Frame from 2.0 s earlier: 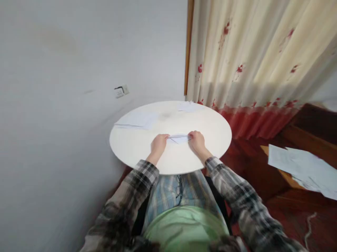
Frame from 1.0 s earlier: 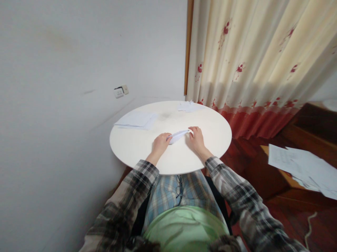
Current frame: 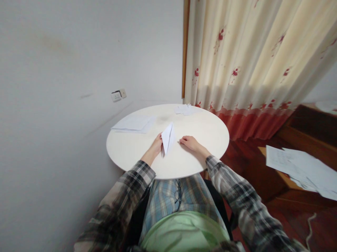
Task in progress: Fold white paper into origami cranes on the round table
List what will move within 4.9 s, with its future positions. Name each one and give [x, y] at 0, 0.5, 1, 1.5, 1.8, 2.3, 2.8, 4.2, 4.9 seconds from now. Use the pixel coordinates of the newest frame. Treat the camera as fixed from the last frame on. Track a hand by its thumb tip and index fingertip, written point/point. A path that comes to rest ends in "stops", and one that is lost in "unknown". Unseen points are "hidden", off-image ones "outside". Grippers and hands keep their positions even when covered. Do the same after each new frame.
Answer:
folded white origami paper: [168, 139] [173, 133] [172, 134] [171, 133] [171, 133] [172, 134] [172, 134] stops
left hand: [168, 137]/[168, 132] [171, 130]/[176, 128] [168, 127]/[176, 129] [175, 133]/[172, 129] [175, 134]/[172, 129] [175, 134]/[174, 129] [168, 128]/[175, 129] [175, 134]/[175, 131] [176, 136]/[172, 135]
right hand: [181, 140]/[180, 144] [179, 130]/[178, 140] [175, 133]/[176, 138] [178, 131]/[179, 136] [176, 133]/[178, 137] [174, 132]/[178, 134] [175, 133]/[178, 134] [175, 134]/[178, 135] [176, 136]/[179, 136]

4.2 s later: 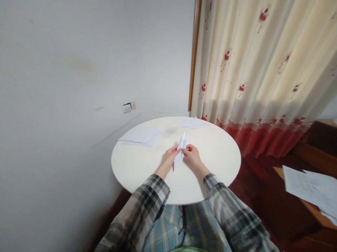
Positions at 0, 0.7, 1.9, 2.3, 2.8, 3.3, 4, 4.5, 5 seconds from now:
folded white origami paper: [180, 151] [181, 150] [186, 142] [184, 147] [185, 152] [186, 153] [185, 155] stops
left hand: [183, 150]/[182, 146] [183, 152]/[180, 150] [183, 149]/[184, 150] [184, 149]/[181, 147] [187, 155]/[188, 154] [188, 158]/[189, 155] [190, 158]/[190, 158] [190, 160]/[191, 159] [191, 161]/[193, 161]
right hand: [182, 149]/[185, 150] [184, 152]/[187, 152] [186, 148]/[186, 149] [185, 148]/[186, 150] [183, 150]/[184, 148] [182, 151]/[178, 149] [187, 145]/[183, 143] [193, 141]/[188, 141] [196, 141]/[191, 141]

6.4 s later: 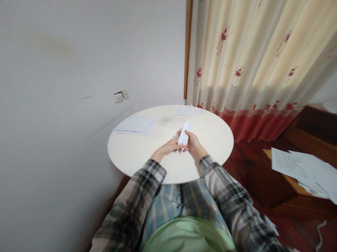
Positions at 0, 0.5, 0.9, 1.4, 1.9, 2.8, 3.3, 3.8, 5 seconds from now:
folded white origami paper: [184, 137] [186, 136] [187, 136] [188, 136] [188, 135] [177, 134] [178, 135] stops
left hand: [187, 147]/[187, 149] [186, 148]/[188, 149] [186, 148]/[187, 149] [186, 147]/[188, 148] [185, 144]/[187, 146] [178, 135]/[178, 137] [177, 135]/[174, 131] [177, 137]/[177, 134] [176, 138]/[177, 136]
right hand: [185, 132]/[180, 132] [189, 131]/[185, 130] [189, 131]/[185, 130] [190, 131]/[188, 130] [190, 131]/[188, 129] [180, 134]/[182, 131] [180, 135]/[183, 132] [180, 137]/[180, 133] [181, 138]/[179, 136]

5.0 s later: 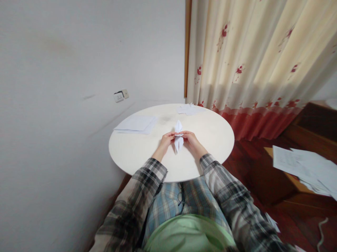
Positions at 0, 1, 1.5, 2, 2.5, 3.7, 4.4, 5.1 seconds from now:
folded white origami paper: [179, 136] [178, 136] [179, 135] [178, 136] [178, 136] [176, 131] [177, 126] [178, 126]
right hand: [181, 136]/[180, 134] [179, 136]/[180, 133] [180, 135]/[181, 131] [179, 135]/[183, 131] [179, 134]/[180, 134] [180, 131]/[180, 130] stops

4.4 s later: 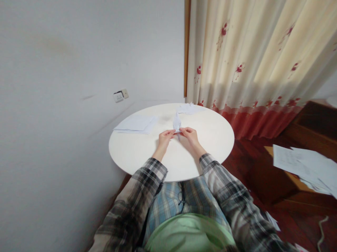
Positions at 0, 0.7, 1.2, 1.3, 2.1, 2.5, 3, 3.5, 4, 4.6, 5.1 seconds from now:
right hand: [181, 129]/[180, 132] [180, 130]/[182, 131] [180, 131]/[185, 126] [180, 132]/[184, 126] [180, 133]/[182, 131] [179, 133]/[181, 132] [177, 135]/[180, 133] [180, 134]/[181, 133] [177, 134]/[180, 137] stops

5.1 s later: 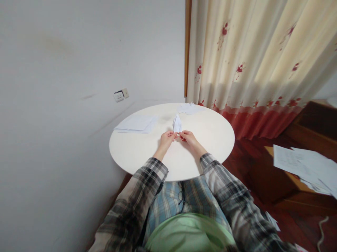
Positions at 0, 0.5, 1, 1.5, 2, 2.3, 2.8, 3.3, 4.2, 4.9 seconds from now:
folded white origami paper: [177, 125] [177, 125] [177, 125] [178, 130] [178, 132] [177, 135] [178, 137] [177, 134] stops
right hand: [178, 133]/[181, 137] [179, 133]/[181, 136] [181, 133]/[181, 135] [181, 133]/[181, 134] [182, 134]/[182, 134] [180, 134]/[180, 134] [180, 134]/[180, 134] [180, 131]/[179, 131] [179, 130]/[180, 133] [183, 128]/[182, 126]

